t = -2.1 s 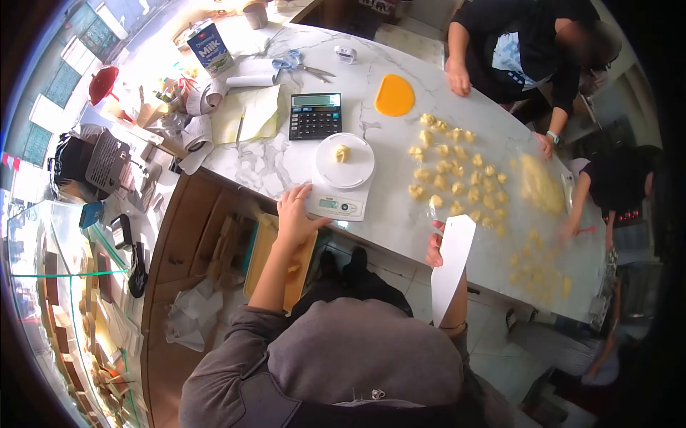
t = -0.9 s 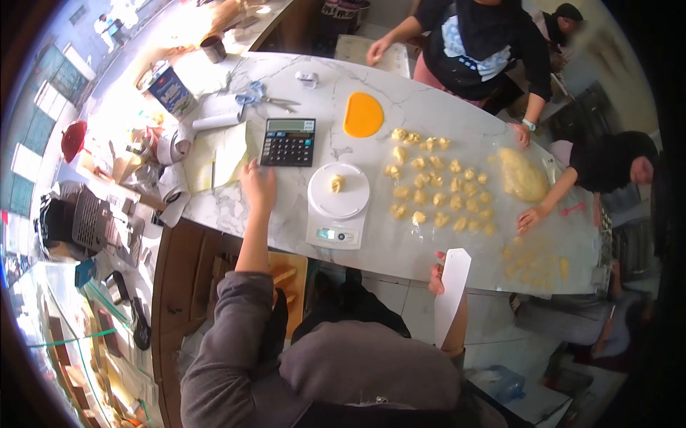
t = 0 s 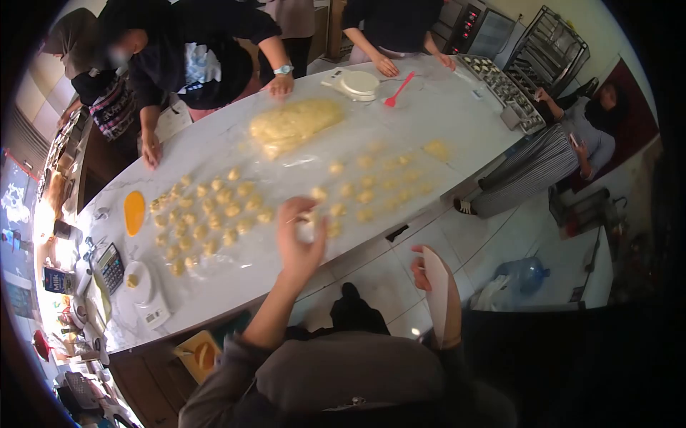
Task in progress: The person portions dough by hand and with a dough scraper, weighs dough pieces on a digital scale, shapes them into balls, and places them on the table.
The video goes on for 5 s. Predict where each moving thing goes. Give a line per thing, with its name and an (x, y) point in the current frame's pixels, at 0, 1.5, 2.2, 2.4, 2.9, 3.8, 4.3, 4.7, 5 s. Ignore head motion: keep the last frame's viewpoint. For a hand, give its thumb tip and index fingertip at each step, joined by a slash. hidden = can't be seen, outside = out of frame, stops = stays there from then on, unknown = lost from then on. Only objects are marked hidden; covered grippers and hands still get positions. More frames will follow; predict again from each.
white dough scraper: (437, 291) (479, 223) (204, 292) (188, 290) (107, 318) (120, 335) (116, 337) (113, 328) (99, 285)
fist-sized dough lump: (308, 225) (280, 298) (119, 318) (113, 321) (118, 320) (124, 330) (123, 320) stops
left hand: (322, 219)/(315, 204) (285, 299)/(274, 284) (125, 320)/(111, 309) (121, 321)/(100, 315) (121, 326)/(111, 321) (125, 332)/(120, 329) (125, 335)/(120, 330) (120, 338)/(120, 338) (112, 302)/(107, 297)
right hand: (428, 250)/(413, 248) (472, 194)/(449, 194) (183, 266)/(186, 273) (169, 264)/(172, 267) (96, 301)/(93, 288) (109, 327)/(103, 315) (110, 334)/(104, 320) (101, 318)/(95, 304) (85, 269)/(85, 250)

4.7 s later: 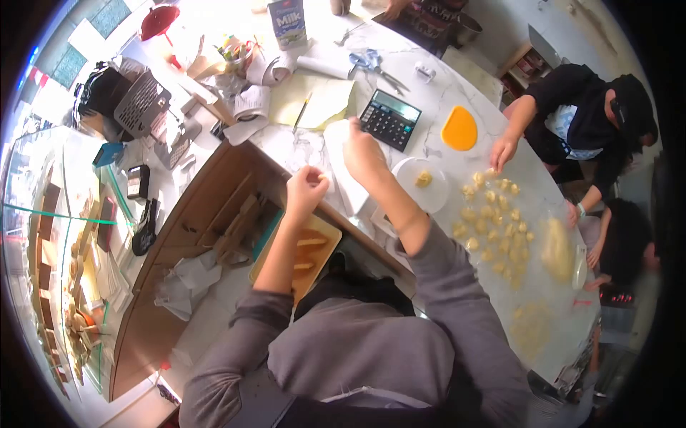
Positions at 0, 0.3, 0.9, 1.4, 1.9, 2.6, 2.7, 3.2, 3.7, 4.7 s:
white dough scraper: (345, 169) (494, 210) (516, 266) (511, 260) (532, 249) (530, 277) (528, 273) (549, 308) (540, 328) (542, 339)
small dough piece: (423, 179) (423, 179) (423, 179) (423, 179) (423, 179) (423, 179) (423, 179) (423, 179) (428, 180) (456, 253)
left hand: (326, 178)/(323, 175) (411, 177)/(414, 167) (383, 174)/(385, 154) (347, 160)/(340, 147) (342, 158)/(334, 148) (336, 162)/(333, 151) (335, 161)/(332, 151) (416, 182)/(426, 168) (431, 178)/(433, 173) (452, 258)/(462, 246)
right hand: (347, 143)/(358, 124) (525, 201)/(536, 188) (546, 267)/(552, 258) (542, 265)/(548, 256) (562, 262)/(565, 246) (553, 288)/(554, 274) (552, 286)/(554, 272) (560, 327)/(564, 316) (554, 347)/(556, 334) (553, 352)/(556, 340)

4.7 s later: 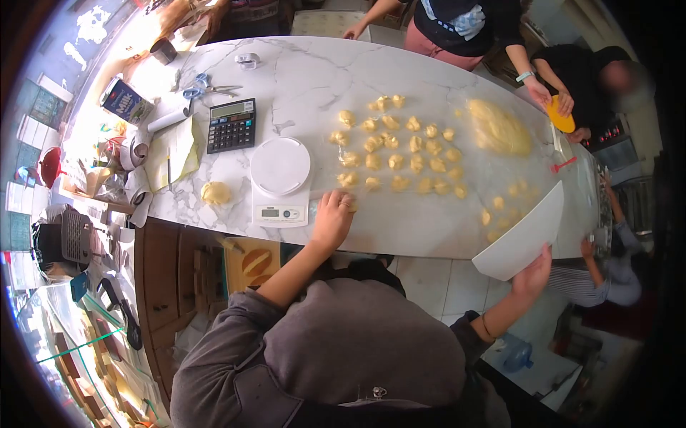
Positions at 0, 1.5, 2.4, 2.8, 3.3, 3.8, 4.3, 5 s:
white dough scraper: (523, 238) (269, 194) (211, 216) (206, 208) (244, 126) (313, 142) (208, 208) (201, 188)
fist-sized dough lump: (215, 193) (215, 193) (199, 209) (194, 208) (187, 206) (187, 206) (194, 204) hidden
small dough piece: (350, 205) hidden hidden hidden (333, 211) stops
small dough piece: hidden hidden hidden (203, 207) (227, 188) (278, 164) stops
left hand: (353, 211)/(354, 195) (212, 227)/(203, 215) (204, 215)/(192, 200) (205, 213)/(196, 204) (225, 190)/(212, 180) (228, 183)/(212, 166) (194, 211)/(191, 192) (203, 210)/(200, 209)
right hand: (545, 246)/(542, 230) (277, 171)/(283, 139) (192, 197)/(191, 171) (187, 191)/(185, 162) (243, 97)/(256, 69) (326, 114)/(340, 86) (198, 191)/(200, 163) (187, 165)/(191, 143)

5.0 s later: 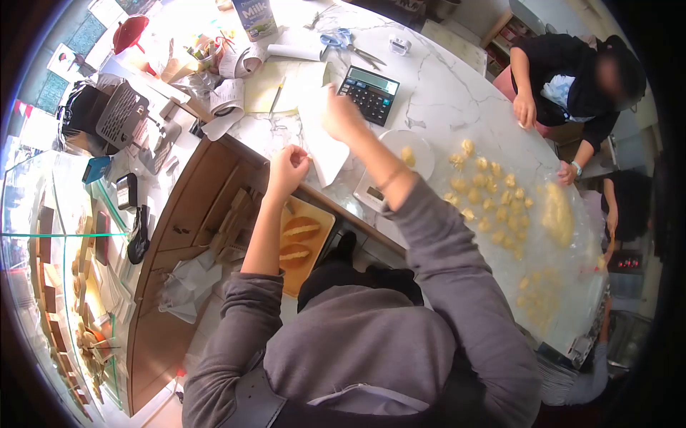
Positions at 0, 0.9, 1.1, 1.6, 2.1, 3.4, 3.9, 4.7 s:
white dough scraper: (322, 137) (515, 189) (513, 191) (506, 190) (472, 177) (319, 158) (508, 180) (538, 240)
left hand: (308, 159)/(303, 156) (397, 155)/(408, 137) (324, 136)/(318, 120) (314, 141)/(316, 131) (313, 142)/(312, 140) (300, 161)/(295, 161) (413, 161)/(415, 154) (377, 146)/(382, 129)
right hand: (322, 107)/(333, 88) (548, 185)/(557, 174) (546, 187)/(554, 175) (539, 188)/(548, 176) (498, 170)/(512, 151) (322, 131)/(337, 108) (539, 180)/(556, 166) (566, 248)/(574, 241)

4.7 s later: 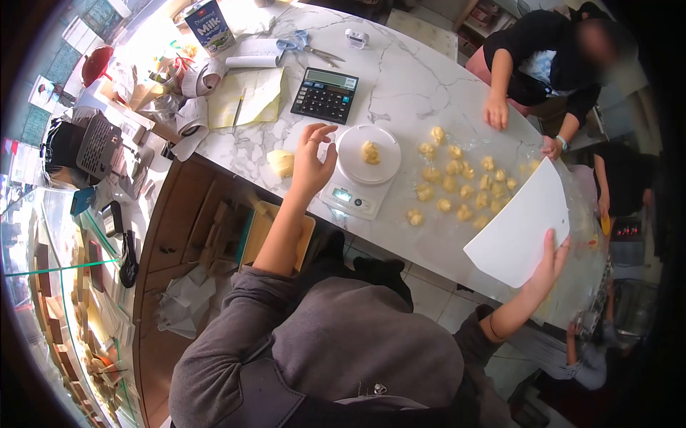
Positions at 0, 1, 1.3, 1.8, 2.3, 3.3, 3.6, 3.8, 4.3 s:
white dough scraper: (520, 225) (516, 222) (516, 224) (516, 227) (526, 256) (513, 273) (511, 275) (509, 275) (505, 271)
small dough piece: (370, 153) (370, 153) (370, 153) (370, 153) (374, 162) (444, 232) (442, 233) (442, 230) hidden
left hand: (333, 147)/(336, 130) (324, 142)/(331, 130) (325, 142)/(332, 131) (363, 140)/(362, 130) (385, 164)/(380, 160) (441, 240)/(444, 232) (437, 232)/(439, 228) (437, 229)/(438, 225) (450, 243)/(462, 232)

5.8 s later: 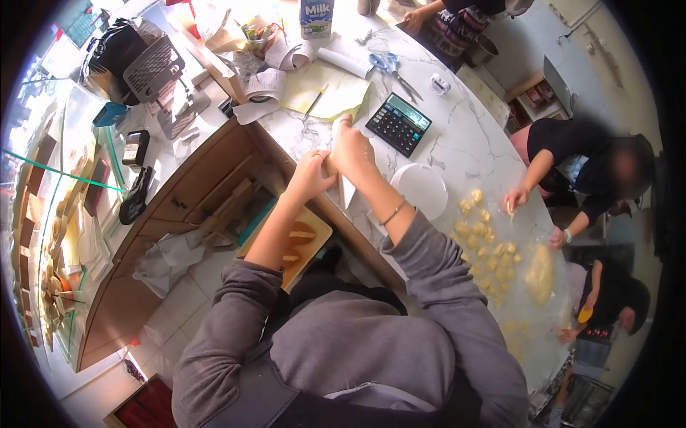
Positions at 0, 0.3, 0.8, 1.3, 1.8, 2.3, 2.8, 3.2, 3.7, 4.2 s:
white dough scraper: (344, 166) (376, 154) (505, 229) (510, 237) (516, 236) (499, 224) (492, 209) (474, 212) (454, 191) (463, 196)
fist-sized dough lump: (330, 165) (341, 168) (365, 174) stops
small dough piece: hidden (333, 169) (433, 197) (428, 193) (428, 193) (428, 193) (428, 193) (432, 193) stops
left hand: (334, 179)/(333, 155) (334, 180)/(328, 158) (431, 201)/(434, 191) (363, 163)/(360, 146) (355, 164)/(350, 151) (345, 166)/(343, 156) (374, 172)/(377, 162) (426, 201)/(430, 194) (425, 191)/(426, 186) (395, 178)/(400, 174)
right hand: (340, 142)/(355, 114) (388, 139)/(409, 116) (528, 227)/(540, 213) (532, 237)/(544, 227) (539, 238)/(551, 227) (522, 223)/(534, 209) (515, 207)/(531, 194) (497, 209)/(512, 201) (473, 189)/(492, 184) (486, 197)/(501, 200)

